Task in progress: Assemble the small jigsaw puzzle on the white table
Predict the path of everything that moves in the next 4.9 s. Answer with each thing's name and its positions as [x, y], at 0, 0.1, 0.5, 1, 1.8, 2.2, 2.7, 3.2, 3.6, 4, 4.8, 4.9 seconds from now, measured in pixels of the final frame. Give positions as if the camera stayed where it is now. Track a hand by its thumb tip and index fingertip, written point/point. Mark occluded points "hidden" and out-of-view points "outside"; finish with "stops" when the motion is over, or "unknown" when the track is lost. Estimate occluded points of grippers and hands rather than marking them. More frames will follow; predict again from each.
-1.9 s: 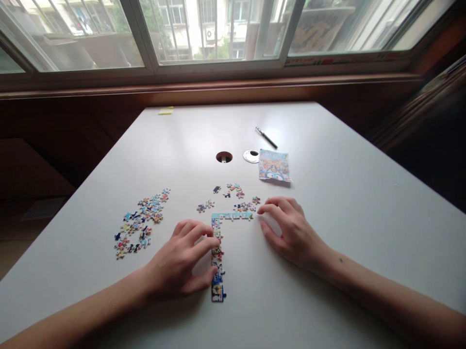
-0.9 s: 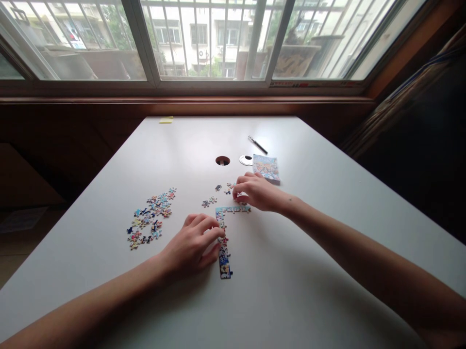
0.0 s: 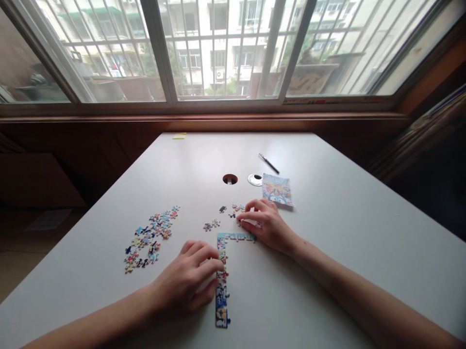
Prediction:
orange and navy jigsaw piece: [239, 221] [240, 221] [243, 224] [243, 220] [230, 320] [229, 320] [231, 320] [234, 319] [234, 319] [235, 317] [248, 215] [245, 218]
left hand: [215, 277]/[225, 272] [215, 278]/[225, 273] [215, 277]/[225, 273] [216, 297]/[227, 293] [216, 326]/[220, 331] [218, 327]/[219, 327] [219, 326]/[220, 326] [219, 326]/[221, 326] [219, 328]/[220, 328] [217, 328]/[223, 329] [217, 331]/[223, 334] [217, 331]/[223, 334]
right hand: [243, 222]/[238, 220] [243, 222]/[239, 222] [243, 223]/[245, 223] [245, 220]/[240, 222] [237, 332]/[227, 329] [239, 325]/[234, 330] [243, 328]/[242, 332] [239, 329]/[232, 317] [238, 327]/[233, 321] [239, 326]/[235, 320] [249, 212]/[246, 215] [246, 215]/[244, 217]

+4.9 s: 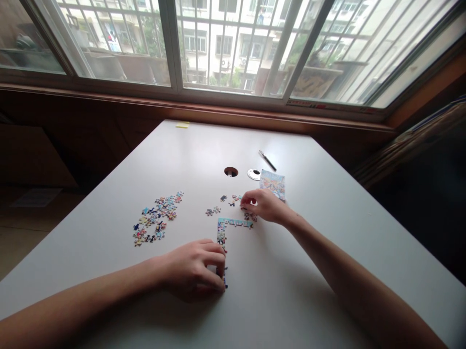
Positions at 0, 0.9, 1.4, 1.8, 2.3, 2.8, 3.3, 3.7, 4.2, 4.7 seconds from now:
white and orange jigsaw piece: [232, 204] [231, 204] [230, 210] [229, 276] [229, 286] stops
left hand: [217, 293]/[222, 294] [217, 293]/[223, 294] [218, 293]/[222, 293] [217, 290]/[222, 291] [217, 289]/[222, 292] [217, 290]/[221, 291] [217, 290]/[223, 292] [217, 289]/[222, 291] [217, 289]/[226, 289] [217, 290]/[232, 290]
right hand: [245, 204]/[242, 206] [234, 205]/[228, 203] [236, 214]/[230, 216] [237, 284]/[229, 283] [237, 289]/[232, 292] [236, 287]/[237, 296] [234, 287]/[237, 296] [238, 290]/[238, 294] [237, 294]/[238, 297] [238, 295]/[239, 295]

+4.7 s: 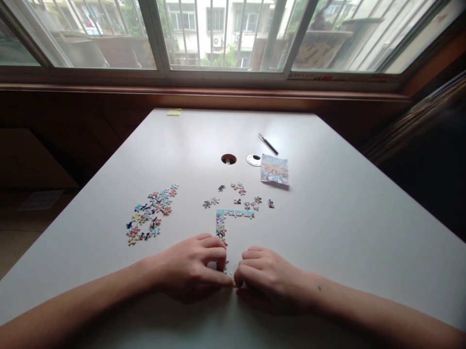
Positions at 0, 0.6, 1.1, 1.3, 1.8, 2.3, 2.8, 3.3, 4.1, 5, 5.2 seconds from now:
dark navy jigsaw piece: [221, 188] [221, 188] [227, 185] [246, 229] [246, 249] [243, 253] [241, 273] stops
right hand: [241, 290]/[242, 289] [234, 198]/[230, 200] [229, 189]/[224, 187] [246, 231]/[247, 227] [253, 247]/[242, 245] [252, 257]/[245, 256] [251, 280]/[250, 283] [252, 284]/[247, 286] [251, 284]/[245, 282] [240, 198]/[239, 195] [235, 199]/[237, 199]

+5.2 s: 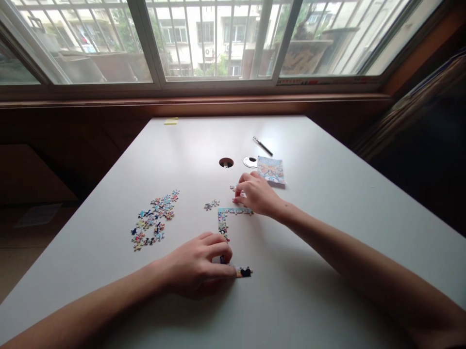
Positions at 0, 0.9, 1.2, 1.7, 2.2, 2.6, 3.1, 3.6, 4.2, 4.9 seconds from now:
orange and navy jigsaw piece: [237, 201] [248, 257] [247, 255] [249, 260] hidden hidden hidden hidden [259, 269] [260, 266]
left hand: [222, 277]/[238, 277] [221, 279]/[241, 275] [219, 278]/[242, 274] [232, 286]/[252, 278] [235, 281]/[251, 278] stops
right hand: [234, 200]/[237, 200] [257, 260]/[250, 264] [256, 259]/[246, 260] [257, 257]/[256, 264] [259, 266]/[263, 272] [267, 275]/[273, 282] [260, 277]/[261, 281] [257, 275]/[263, 279] [260, 275]/[261, 275] [261, 272]/[265, 269]

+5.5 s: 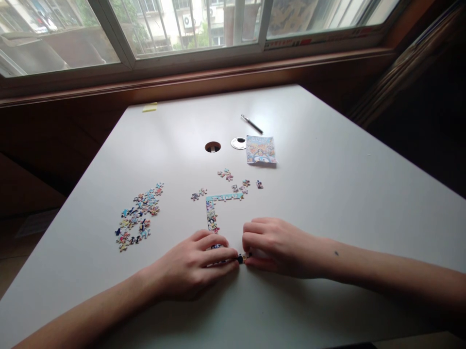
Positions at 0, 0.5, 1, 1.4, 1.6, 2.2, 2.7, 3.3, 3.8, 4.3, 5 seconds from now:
left hand: [223, 269]/[241, 264] [223, 270]/[241, 264] [221, 270]/[239, 264] [217, 256]/[224, 235] [216, 259]/[216, 213] [218, 260]/[216, 215] [218, 263]/[215, 225] [218, 263]/[214, 228] [218, 262]/[212, 229] stops
right hand: [248, 260]/[252, 255] [249, 258]/[256, 261] [248, 256]/[249, 259] [251, 259]/[252, 263] [250, 223]/[249, 222] [246, 234]/[246, 217] [246, 232]/[246, 217] [246, 231]/[245, 216] [246, 231]/[245, 217] [246, 231]/[245, 216] [247, 227]/[246, 212]

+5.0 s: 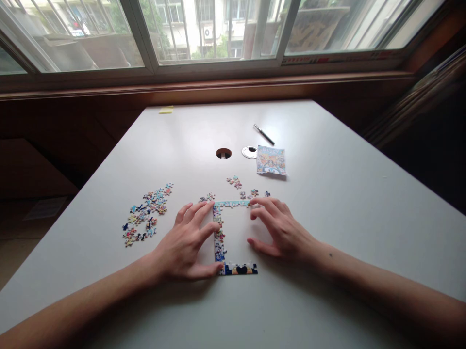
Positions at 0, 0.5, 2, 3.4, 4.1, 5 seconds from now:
left hand: [220, 267]/[219, 234] [219, 264]/[219, 230] [207, 252]/[203, 260] [203, 265]/[196, 260] [202, 266]/[197, 262] [198, 265]/[193, 261]
right hand: [253, 237]/[253, 221] [253, 236]/[254, 221] [260, 226]/[275, 236] stops

